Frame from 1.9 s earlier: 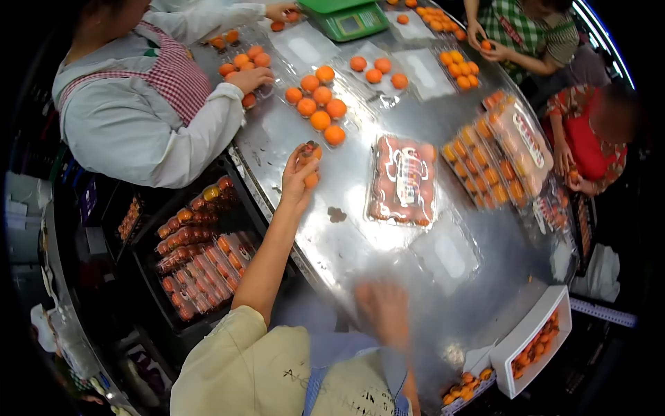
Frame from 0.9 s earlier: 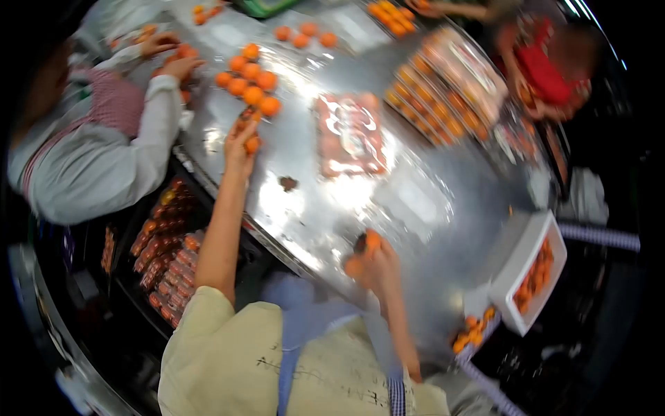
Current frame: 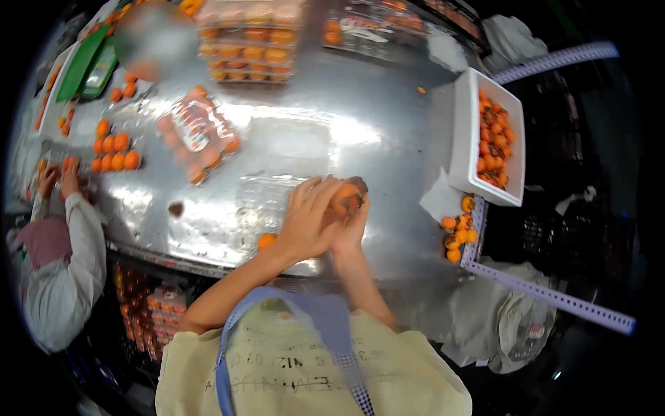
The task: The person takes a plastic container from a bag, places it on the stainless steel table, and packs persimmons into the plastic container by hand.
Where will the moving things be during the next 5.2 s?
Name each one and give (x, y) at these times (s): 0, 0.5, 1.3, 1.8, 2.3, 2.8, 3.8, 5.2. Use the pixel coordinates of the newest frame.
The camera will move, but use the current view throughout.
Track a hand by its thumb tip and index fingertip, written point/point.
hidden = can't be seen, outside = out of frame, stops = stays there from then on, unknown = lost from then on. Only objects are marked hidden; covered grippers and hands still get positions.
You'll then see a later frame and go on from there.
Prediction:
pair of persimmons: (346, 198) (510, 173) hidden hidden hidden hidden hidden hidden
orange persimmon: (267, 242) (267, 242) (267, 242) (269, 244) (319, 222) (260, 240) (267, 234) (243, 238)
left hand: (335, 224)/(337, 184) (190, 129)/(239, 106) (126, 193)/(130, 203) (241, 232)/(244, 220) (185, 209)/(181, 213) (212, 221)/(214, 212) (232, 235)/(231, 238) (230, 254)/(222, 246)
right hand: (365, 191)/(341, 182) (523, 177)/(517, 164) (292, 202)/(294, 193) (270, 253)/(266, 230) (331, 221)/(309, 213) (253, 253)/(262, 234) (260, 247)/(268, 230) (241, 248)/(236, 228)

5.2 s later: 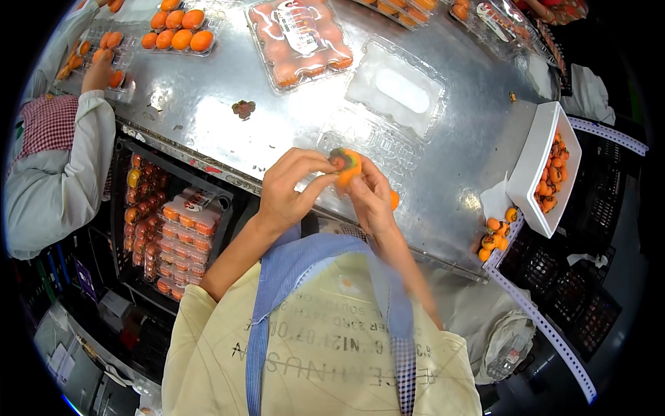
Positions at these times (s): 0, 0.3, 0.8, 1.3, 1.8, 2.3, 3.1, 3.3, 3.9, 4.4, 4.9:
orange persimmon: (346, 166) (347, 169) (345, 181) (345, 178) (345, 177) (325, 175) (319, 172) stops
left hand: (333, 181)/(328, 169) (337, 185)/(328, 168) (332, 178)/(328, 168) (332, 179)/(330, 172) (328, 174)/(328, 170) (304, 165)/(302, 153) (303, 169)/(305, 155) (305, 167)/(305, 156) (303, 163)/(304, 155) (304, 164)/(307, 156) (305, 169)/(307, 156)
right hand: (354, 178)/(342, 152) (332, 191)/(356, 152) (339, 188)/(351, 167) (327, 198)/(349, 160) (334, 192)/(353, 164) (322, 185)/(334, 163) (324, 178)/(319, 159) (322, 175)/(317, 159) (316, 181)/(326, 158) stops

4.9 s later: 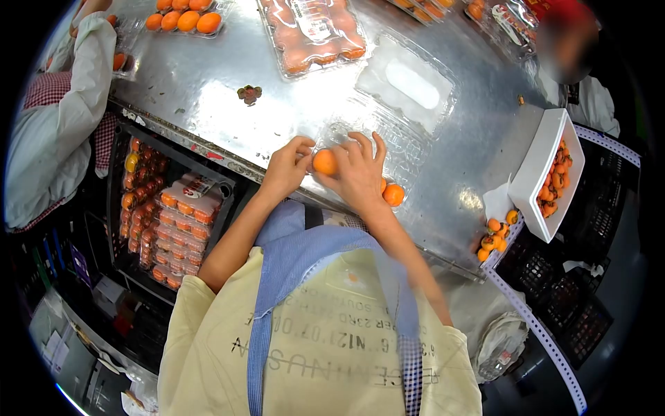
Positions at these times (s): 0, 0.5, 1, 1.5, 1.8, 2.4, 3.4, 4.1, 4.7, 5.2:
orange persimmon: (379, 184) (379, 184) (385, 188) (384, 187) (386, 187) (403, 201) (389, 187) (385, 182) (386, 171) (225, 59)
left hand: (310, 159)/(313, 146) (311, 151)/(314, 136) (340, 164)/(349, 158) (344, 164)/(351, 161) (349, 168)/(356, 163) (378, 212)/(390, 174) (372, 195)/(379, 167) (377, 194)/(374, 163) (371, 188)/(368, 151) (237, 55)/(233, 45)
right hand: (322, 171)/(334, 151) (380, 194)/(395, 174) (372, 196)/(384, 177) (372, 192)/(385, 178) (374, 193)/(387, 179) (375, 212)/(404, 196) (377, 191)/(391, 170) (383, 184)/(387, 183) (391, 177)/(391, 176) (333, 115)/(336, 97)

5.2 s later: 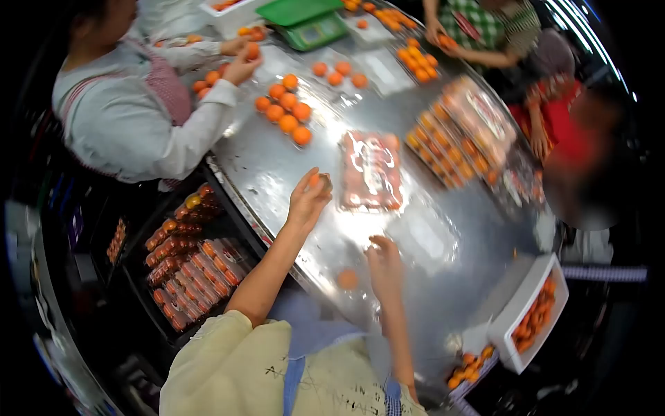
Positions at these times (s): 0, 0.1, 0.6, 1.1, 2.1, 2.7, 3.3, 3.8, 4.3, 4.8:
orange persimmon: (315, 182) (296, 170) (432, 285) hidden hidden hidden hidden hidden hidden hidden
orange persimmon: hidden (385, 317) (385, 317) (385, 317) (400, 321) (389, 313) (382, 309) (385, 302) (380, 311) (378, 310)
left hand: (320, 180)/(317, 168) (299, 168)/(293, 157) (399, 291)/(411, 265) (373, 278)/(376, 277) (384, 320)/(383, 318) (393, 299)/(399, 303) (390, 300)/(393, 303) (384, 315)/(401, 296) (376, 326)/(391, 302) (382, 317)/(391, 300)
right hand: (370, 250)/(375, 239) (367, 253)/(371, 240) (446, 281)/(438, 276) (491, 317)/(489, 314) (402, 326)/(409, 313) (383, 325)/(405, 306) (397, 315)/(398, 312) (389, 318)/(406, 307) (377, 319)/(396, 308) (377, 319)/(394, 309)

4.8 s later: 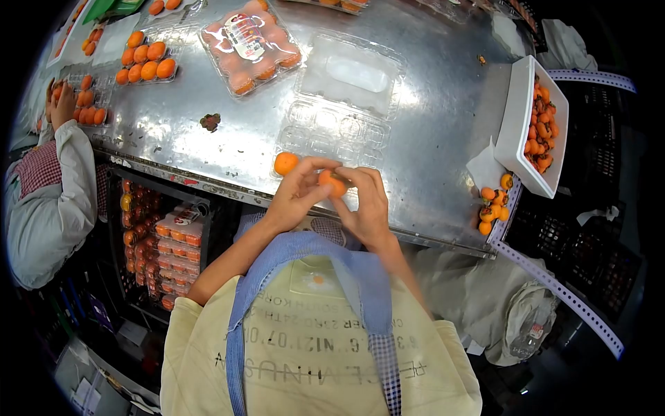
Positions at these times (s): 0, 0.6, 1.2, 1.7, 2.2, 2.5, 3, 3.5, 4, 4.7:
clear plastic clamshell container: (343, 107) (343, 107) (343, 107) (343, 107) (343, 107) (343, 107) (343, 107) (343, 107) (344, 113) (431, 183)
orange persimmon: (287, 163) (287, 163) (287, 163) (287, 163) (287, 163) (287, 163) (287, 163) (287, 163) (287, 163) (400, 193)
orange persimmon: (332, 182) (335, 188) (342, 176) (338, 181) (341, 203) (353, 200) (335, 180) (310, 172) (313, 172) (418, 203)
left hand: (333, 190)/(334, 162) (326, 178)/(334, 166) (321, 174)/(332, 159) (336, 192)/(332, 164) (330, 199)/(330, 187) (330, 211)/(328, 195) (276, 185)/(273, 175) (257, 181)/(258, 173) (277, 144)/(277, 139) (400, 179)/(397, 164)
right hand: (334, 195)/(341, 171) (333, 198)/(344, 172) (331, 196)/(348, 160) (332, 203)/(339, 168) (342, 224)/(340, 189) (356, 222)/(355, 190) (334, 195)/(340, 171) (308, 184)/(309, 165) (382, 157)/(395, 145) (456, 200)/(467, 192)

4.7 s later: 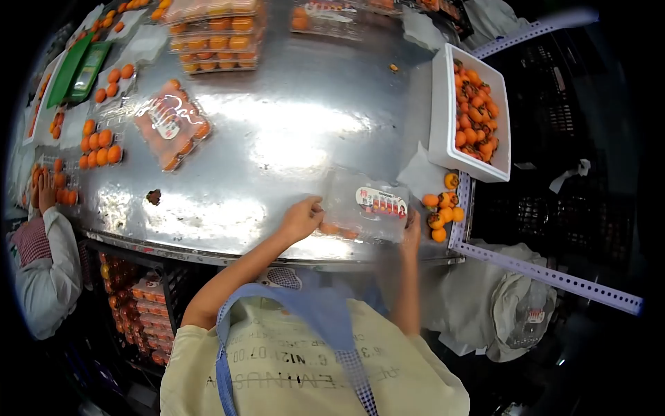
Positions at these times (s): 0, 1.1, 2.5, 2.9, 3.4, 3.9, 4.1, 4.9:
clear plastic clamshell container: (364, 208) (374, 170) stops
orange persimmon: (328, 227) (345, 226) stops
orange persimmon: (348, 232) (379, 218) (403, 178) (491, 141) hidden hidden hidden hidden
persimmon with leafy cap: (445, 201) (445, 201) (445, 201) (445, 201) (449, 212) (443, 183) (414, 136) (343, 156)
left hand: (322, 213)/(319, 199) (364, 158)/(365, 144) (365, 159)/(365, 142) (364, 159)/(365, 143) (364, 158)/(366, 143) (364, 159)/(365, 143) (364, 159)/(365, 142) (153, 312)/(138, 295)
right hand: (395, 216)/(407, 206) (408, 157)/(424, 145) (411, 183)/(403, 169) (493, 144)/(508, 142) (439, 210)/(448, 199) (424, 193)/(436, 178) (394, 143)/(405, 130) (349, 144)/(348, 133)

